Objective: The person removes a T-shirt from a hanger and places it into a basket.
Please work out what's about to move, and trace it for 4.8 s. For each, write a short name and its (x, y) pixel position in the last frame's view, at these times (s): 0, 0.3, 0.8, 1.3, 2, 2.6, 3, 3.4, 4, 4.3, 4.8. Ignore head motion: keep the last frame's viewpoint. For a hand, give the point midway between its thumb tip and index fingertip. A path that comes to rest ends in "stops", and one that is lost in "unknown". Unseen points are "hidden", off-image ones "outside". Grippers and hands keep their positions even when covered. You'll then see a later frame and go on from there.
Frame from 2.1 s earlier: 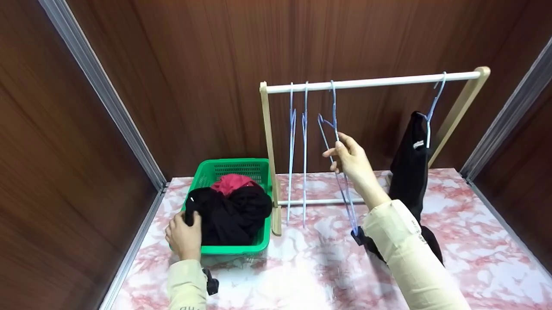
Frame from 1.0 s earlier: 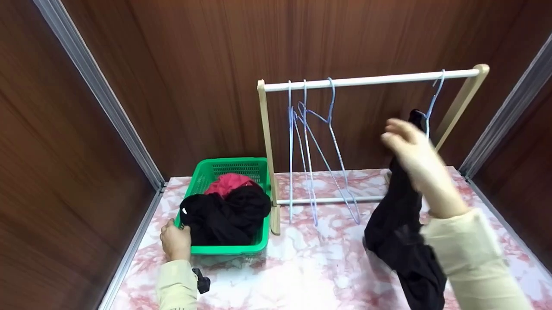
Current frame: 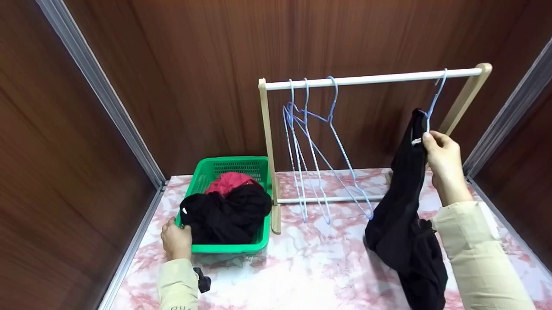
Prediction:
black T-shirt: (402, 211) (402, 211) (403, 209) (401, 206) (390, 199) (388, 195) (389, 191) (390, 186) (382, 186) (380, 194) (375, 212)
blue wire hanger: (428, 127) (427, 127) (427, 128) (421, 127) (397, 125) (394, 124) (399, 123) (406, 118) (396, 130) (394, 144) (389, 165)
left hand: (184, 219) (182, 220) (181, 221) (182, 222) (181, 221) (182, 222) (181, 221) (180, 221) (180, 220) (181, 219) (202, 194)
right hand: (431, 129) (424, 131) (430, 131) (421, 129) (399, 130) (395, 130) (402, 131) (407, 126) (404, 142) (404, 156) (404, 176)

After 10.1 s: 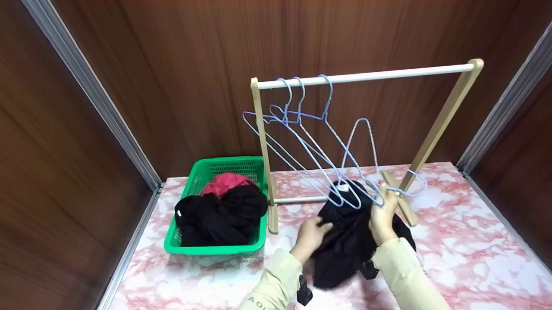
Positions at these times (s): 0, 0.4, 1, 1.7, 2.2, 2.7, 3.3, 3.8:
black T-shirt: (348, 232) (340, 226) (330, 227) (346, 233) (350, 233) (351, 233) (342, 227) hidden
blue wire hanger: (367, 181) (366, 180) (398, 178) (402, 180) (413, 155) (407, 134) (403, 126) hidden
left hand: (332, 219) (317, 212) (292, 201) (317, 213) (318, 225) (328, 245) (315, 215) unknown
right hand: (380, 180) (375, 181) (412, 176) (416, 171) (428, 138) (427, 116) (421, 110) unknown

